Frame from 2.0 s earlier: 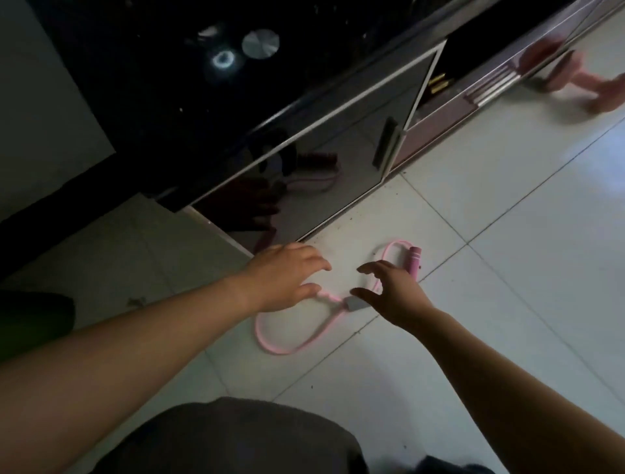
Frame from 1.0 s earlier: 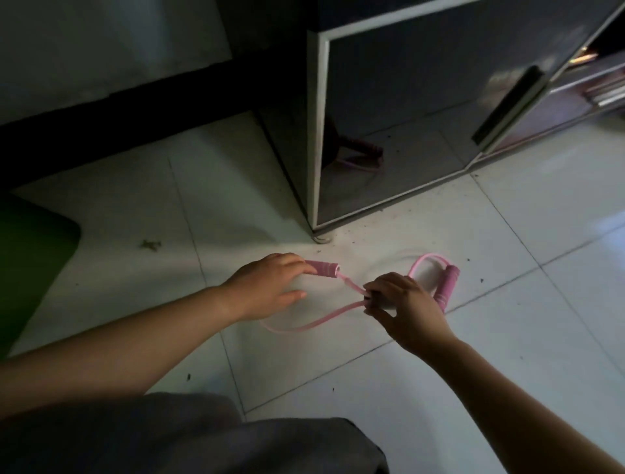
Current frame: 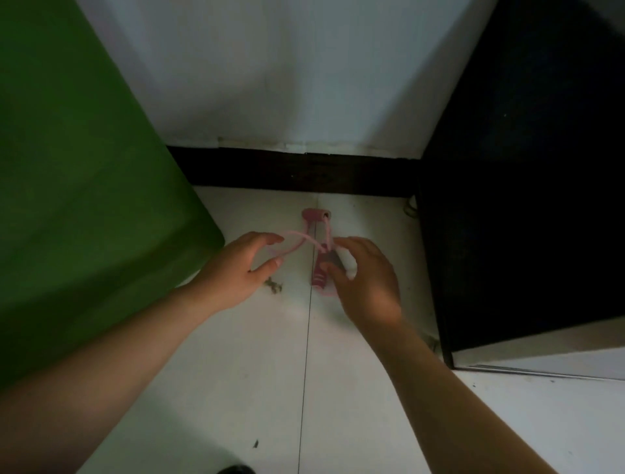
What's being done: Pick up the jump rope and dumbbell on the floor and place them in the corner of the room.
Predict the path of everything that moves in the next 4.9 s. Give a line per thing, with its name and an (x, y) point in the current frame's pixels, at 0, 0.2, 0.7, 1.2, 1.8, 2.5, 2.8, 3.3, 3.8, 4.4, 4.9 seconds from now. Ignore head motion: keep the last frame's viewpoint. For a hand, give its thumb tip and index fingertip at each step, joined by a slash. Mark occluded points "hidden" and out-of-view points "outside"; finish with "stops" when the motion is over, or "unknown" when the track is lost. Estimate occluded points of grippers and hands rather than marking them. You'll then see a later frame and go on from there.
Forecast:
pink jump rope: (320, 248) (339, 255) stops
left hand: (279, 258)/(283, 237) (315, 292)/(319, 267) (500, 442)/(508, 412) outside outside outside outside outside outside outside outside
right hand: (326, 258)/(331, 240) (338, 323)/(346, 295) outside/(553, 435) outside outside outside outside outside outside outside outside

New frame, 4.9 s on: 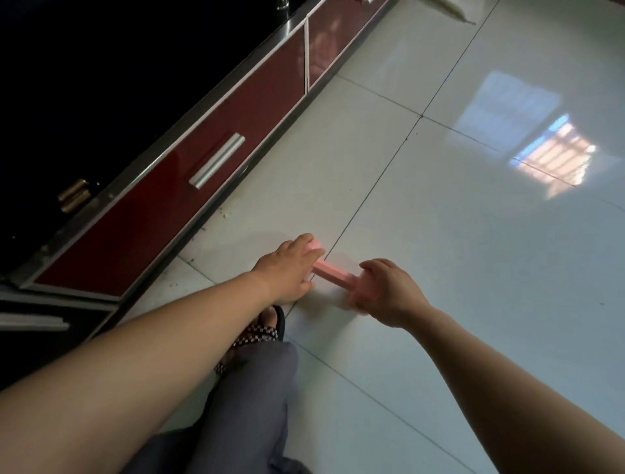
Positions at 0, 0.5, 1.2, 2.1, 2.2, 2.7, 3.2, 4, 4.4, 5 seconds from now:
pink dumbbell: (334, 275) (331, 280) (288, 286) outside outside outside outside outside outside outside
left hand: (313, 279)/(325, 244) (299, 289)/(319, 246) (236, 305)/(264, 243) outside outside outside outside outside outside outside
right hand: (352, 300)/(360, 261) (349, 320)/(363, 266) (326, 341)/(323, 258) outside outside outside outside outside outside outside

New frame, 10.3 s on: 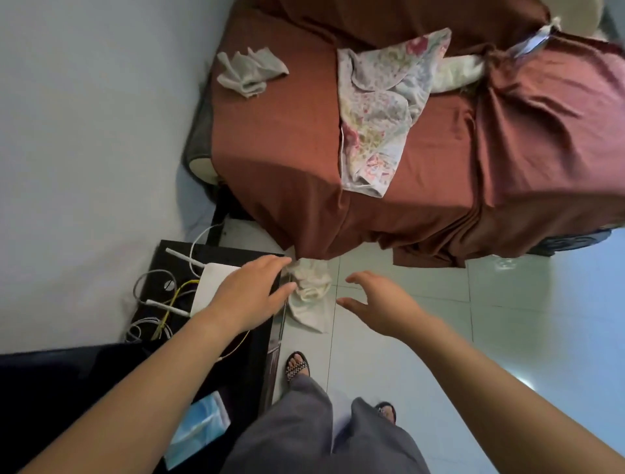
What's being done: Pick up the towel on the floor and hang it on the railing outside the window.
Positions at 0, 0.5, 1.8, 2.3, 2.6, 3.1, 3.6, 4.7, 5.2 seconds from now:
cream towel: (310, 291) (310, 291) (324, 279) (367, 288) (415, 270) (533, 282) outside outside outside
left hand: (296, 280)/(292, 252) (322, 272)/(316, 259) (324, 288)/(318, 275) (365, 240)/(358, 215) (409, 219)/(407, 182) (587, 220)/(575, 186) outside outside outside
right hand: (336, 297)/(346, 276) (335, 273)/(339, 263) (334, 283)/(336, 281) (381, 266)/(386, 264) (446, 245)/(452, 238) outside outside outside outside

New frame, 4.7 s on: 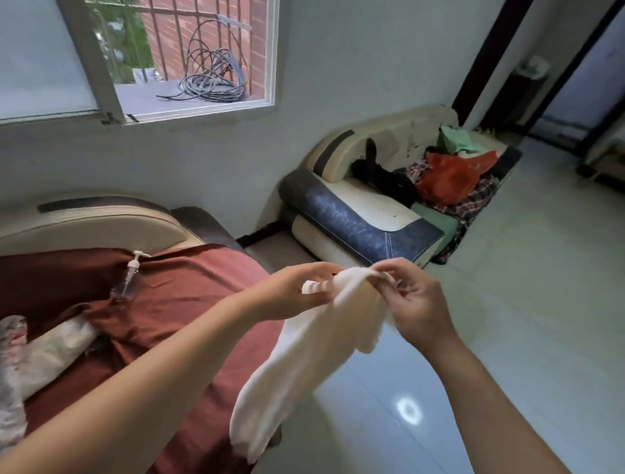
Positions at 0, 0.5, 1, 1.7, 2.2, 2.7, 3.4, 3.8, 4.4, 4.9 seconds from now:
cream towel: (311, 350) (387, 268) (360, 189) (282, 112) (233, 65) (209, 22) outside outside outside outside
left hand: (337, 296)/(345, 275) (387, 221)/(387, 218) (354, 154)/(353, 155) (266, 73)/(265, 73) (213, 35)/(209, 35) outside outside outside outside outside
right hand: (367, 274)/(369, 277) (420, 208)/(421, 208) (381, 137)/(381, 136) (283, 66)/(283, 65) (227, 18)/(227, 16) outside outside outside outside outside

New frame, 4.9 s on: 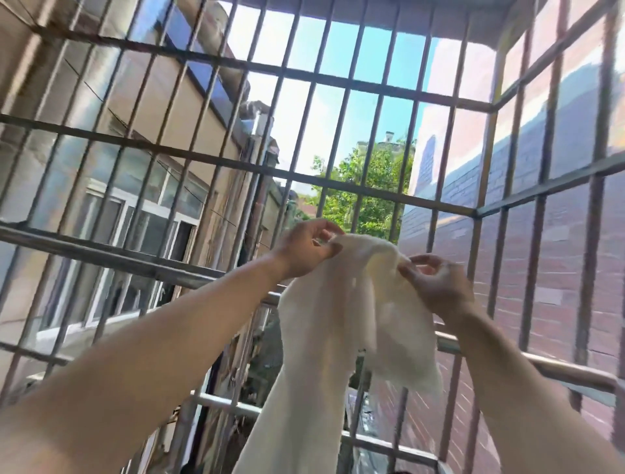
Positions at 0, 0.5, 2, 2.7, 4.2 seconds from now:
cream towel: (337, 332) (313, 357) (308, 377) (315, 381) (318, 408)
left hand: (342, 244)/(343, 235) (333, 266)/(332, 265) (308, 277)/(308, 276) (296, 293)/(299, 286) (302, 312)/(304, 299)
right hand: (397, 261)/(403, 260) (333, 297)/(344, 285) (361, 291)/(361, 287) (364, 312)/(369, 310) (365, 338)/(367, 320)

